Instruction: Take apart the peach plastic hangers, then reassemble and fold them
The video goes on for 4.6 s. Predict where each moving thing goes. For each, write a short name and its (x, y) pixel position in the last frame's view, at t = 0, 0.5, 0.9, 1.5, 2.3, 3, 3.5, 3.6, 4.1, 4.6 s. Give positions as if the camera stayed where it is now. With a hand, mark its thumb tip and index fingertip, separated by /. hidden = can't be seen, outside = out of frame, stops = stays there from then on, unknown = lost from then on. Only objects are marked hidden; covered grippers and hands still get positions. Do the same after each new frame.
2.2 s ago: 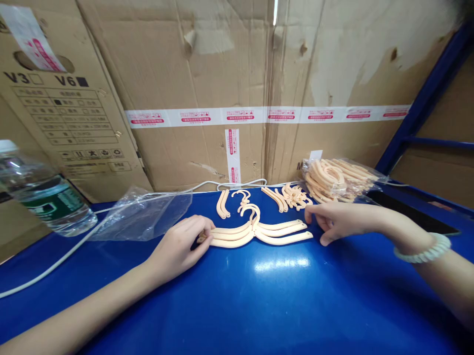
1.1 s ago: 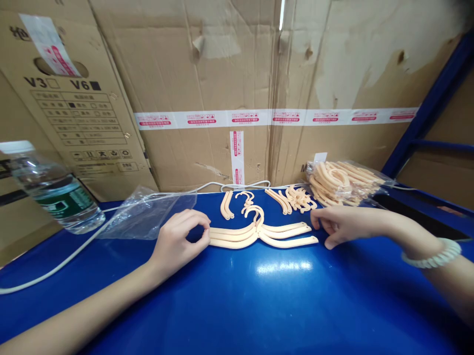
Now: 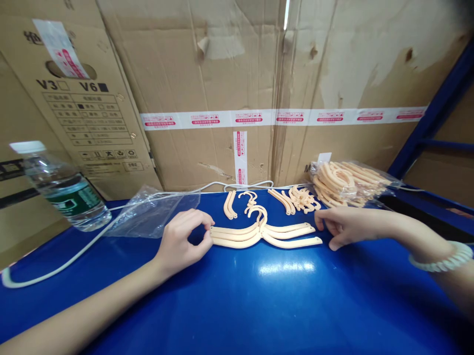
peach hanger arm: (230, 205) (230, 205) (230, 205) (230, 205) (228, 200) (230, 242) (226, 263) (225, 266) (228, 261) (227, 256)
peach hanger hook: (251, 204) (251, 204) (251, 204) (251, 203) (265, 201) (285, 216) (271, 237) (271, 237) (276, 239) (274, 244)
left hand: (207, 230)/(209, 235) (204, 230)/(206, 235) (207, 213)/(217, 218) (204, 222)/(230, 212) (223, 222)/(234, 224) (256, 264)/(242, 255) (256, 270)/(242, 282) (257, 270)/(243, 285) (256, 270)/(243, 280) (261, 272)/(243, 271)
right hand: (332, 247)/(322, 233) (334, 248)/(323, 234) (288, 204)/(287, 205) (255, 205)/(250, 206) (290, 196)/(283, 194) (274, 243)/(273, 233) (264, 257)/(267, 259) (265, 257)/(268, 256) (261, 260)/(272, 255) (256, 265)/(267, 263)

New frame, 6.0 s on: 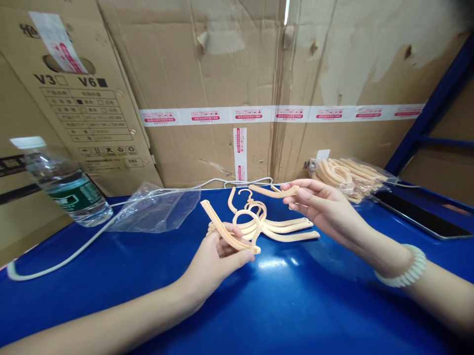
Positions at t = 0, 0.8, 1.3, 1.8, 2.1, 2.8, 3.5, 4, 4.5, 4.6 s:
peach hanger arm: (224, 234) (224, 235) (225, 237) (228, 235) (229, 235) (228, 223) (237, 246) (235, 241) stops
peach hanger hook: (253, 221) (240, 236) (241, 237) (251, 234) (252, 232) (261, 207) (263, 217) stops
peach hanger arm: (274, 193) (275, 212) (275, 222) (271, 224) (273, 223) (286, 230) (289, 242) (286, 236) stops
left hand: (258, 253)/(239, 237) (261, 260)/(246, 243) (263, 265)/(252, 256) (260, 265)/(248, 255) (260, 263)/(250, 255) (219, 216)/(215, 213) (219, 241)/(217, 246) (218, 236)/(218, 240) (216, 238)/(224, 234) (215, 238)/(224, 234)
right hand: (297, 189)/(291, 186) (268, 243)/(265, 231) (264, 252)/(261, 248) (261, 266)/(264, 255) (257, 264)/(261, 252) (303, 232)/(308, 231) (313, 240)/(315, 240) (304, 229)/(293, 218) (307, 231)/(293, 218) (308, 230)/(293, 217)

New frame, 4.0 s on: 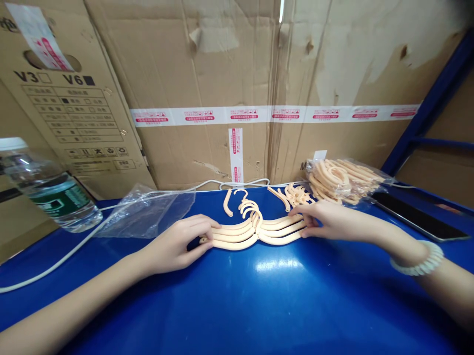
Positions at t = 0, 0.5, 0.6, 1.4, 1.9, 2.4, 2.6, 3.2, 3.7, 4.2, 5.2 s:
peach hanger arm: (226, 203) (226, 203) (226, 203) (226, 203) (226, 203) (226, 203) (226, 203) (226, 203) (227, 200) (227, 199) (223, 238)
peach hanger hook: (242, 193) (242, 193) (242, 193) (242, 193) (242, 193) (242, 193) (242, 193) (242, 193) (241, 192) (244, 194) (262, 235)
left hand: (211, 241)/(211, 246) (210, 243)/(217, 239) (209, 243)/(218, 240) (208, 248)/(208, 249) (208, 244)/(209, 246) (206, 240)/(206, 242) (205, 239)/(206, 241) (204, 220)/(210, 217) (219, 212)/(232, 214) (234, 212)/(232, 212) (249, 253)/(239, 242)
right hand: (301, 233)/(290, 221) (305, 234)/(290, 221) (305, 234)/(289, 220) (317, 236)/(328, 234) (311, 239)/(326, 240) (307, 235)/(324, 238) (308, 237)/(323, 239) (306, 213)/(316, 220) (257, 193)/(244, 195) (240, 198)/(237, 192) (268, 226)/(262, 231)

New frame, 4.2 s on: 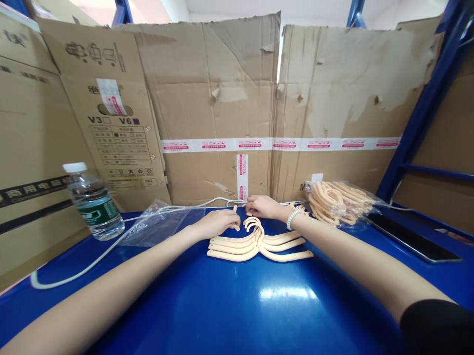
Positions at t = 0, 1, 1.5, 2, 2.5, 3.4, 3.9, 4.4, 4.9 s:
peach hanger arm: (235, 215) (232, 246) (224, 261) (228, 271) (229, 265) (227, 249) (224, 248) stops
peach hanger hook: (250, 211) (264, 240) (269, 237) (266, 243) (269, 243) (257, 233) (256, 235) (243, 229) (239, 244)
peach hanger arm: (282, 216) (282, 216) (282, 216) (282, 216) (282, 216) (280, 214) (279, 214) (268, 217) (282, 223)
left hand: (241, 227)/(238, 227) (253, 261)/(245, 252) (250, 268)/(240, 279) (250, 275)/(252, 289) (257, 277)/(248, 271) (256, 266)/(242, 263) (256, 261)/(253, 257) (256, 261)/(247, 259) (257, 267)/(248, 265)
right hand: (246, 214)/(243, 209) (269, 238)/(265, 242) (261, 261)/(262, 256) (259, 265)/(264, 265) (258, 268)/(266, 265) (278, 220)/(271, 218) (285, 223)/(283, 229) (285, 211)/(281, 210) (270, 247)/(274, 211)

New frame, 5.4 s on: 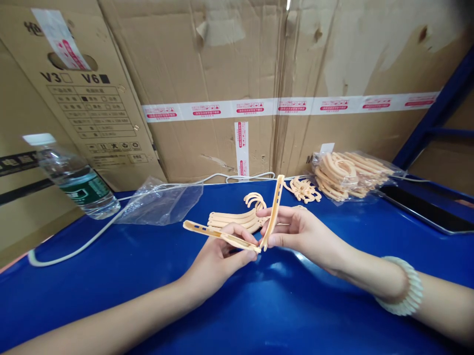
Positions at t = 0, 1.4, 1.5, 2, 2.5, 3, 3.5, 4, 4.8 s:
peach plastic hanger: (263, 219) (263, 219) (263, 219) (263, 219) (263, 219) (263, 219) (259, 216) (247, 196) (246, 192)
peach plastic hanger: (263, 214) (263, 214) (263, 214) (263, 214) (263, 214) (263, 214) (259, 212) (247, 192) (246, 189)
peach plastic hanger: (263, 210) (263, 210) (263, 210) (263, 210) (263, 210) (263, 210) (259, 207) (247, 189) (246, 186)
peach hanger arm: hidden hidden hidden hidden (237, 230) (237, 230) (233, 227) (226, 203) (225, 198)
peach hanger arm: (218, 235) (226, 226) (223, 224) (229, 216) (235, 242) (232, 235) (232, 235) (225, 210) (225, 205)
peach hanger hook: (237, 240) (256, 215) (243, 209) (261, 198) (260, 208) (258, 205) (256, 205) (245, 187) (245, 180)
peach hanger arm: (275, 212) (273, 215) (283, 217) (288, 224) (287, 239) (286, 232) (275, 232) (262, 208) (266, 200)
left hand: (261, 253)/(252, 247) (258, 251)/(251, 244) (252, 244)/(245, 239) (220, 213)/(216, 207) (219, 237)/(213, 242) (219, 231)/(222, 228) (260, 291)/(252, 229) (242, 242)/(240, 205) (233, 239)/(236, 211)
right hand: (263, 246)/(256, 216) (258, 250)/(261, 234) (266, 239)/(268, 228) (306, 227)/(308, 227) (310, 242)/(310, 238) (304, 229)/(297, 217) (269, 235)/(270, 208) (254, 208)/(258, 190) (272, 226)/(261, 208)

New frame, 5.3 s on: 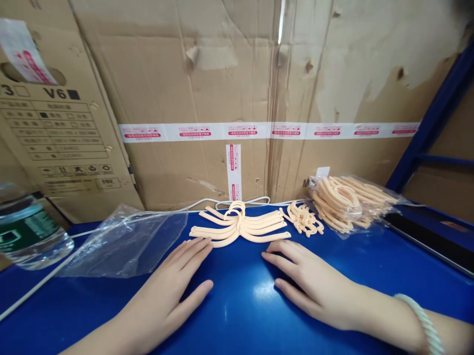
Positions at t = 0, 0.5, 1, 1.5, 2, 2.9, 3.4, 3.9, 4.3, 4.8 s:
peach hanger arm: (216, 244) (216, 244) (216, 244) (213, 253) (213, 268) stops
peach hanger hook: (238, 211) (238, 211) (238, 211) (235, 222) (234, 219) (235, 207) (233, 206) (240, 218) (242, 219) (237, 205)
peach hanger arm: (265, 238) (265, 238) (265, 238) (264, 240) (268, 256) (271, 254) (269, 252) (272, 260) (271, 259) (270, 253)
small peach hanger clip: hidden hidden hidden hidden (312, 206) (313, 213) (313, 233) (312, 238) (313, 232) (321, 227)
left hand: (207, 282)/(215, 245) (207, 282)/(213, 242) (204, 279)/(212, 243) (203, 274)/(211, 246) (201, 272)/(220, 265) (203, 270)/(216, 264) (202, 271)/(215, 259) (202, 273)/(216, 264) stops
right hand: (279, 282)/(260, 261) (281, 282)/(262, 260) (305, 229)/(289, 210) (311, 223)/(297, 221) (321, 206)/(311, 203) (307, 238)/(305, 236) (307, 245)/(308, 249) (303, 249)/(311, 253) (294, 246)/(308, 249) (299, 241)/(310, 249)

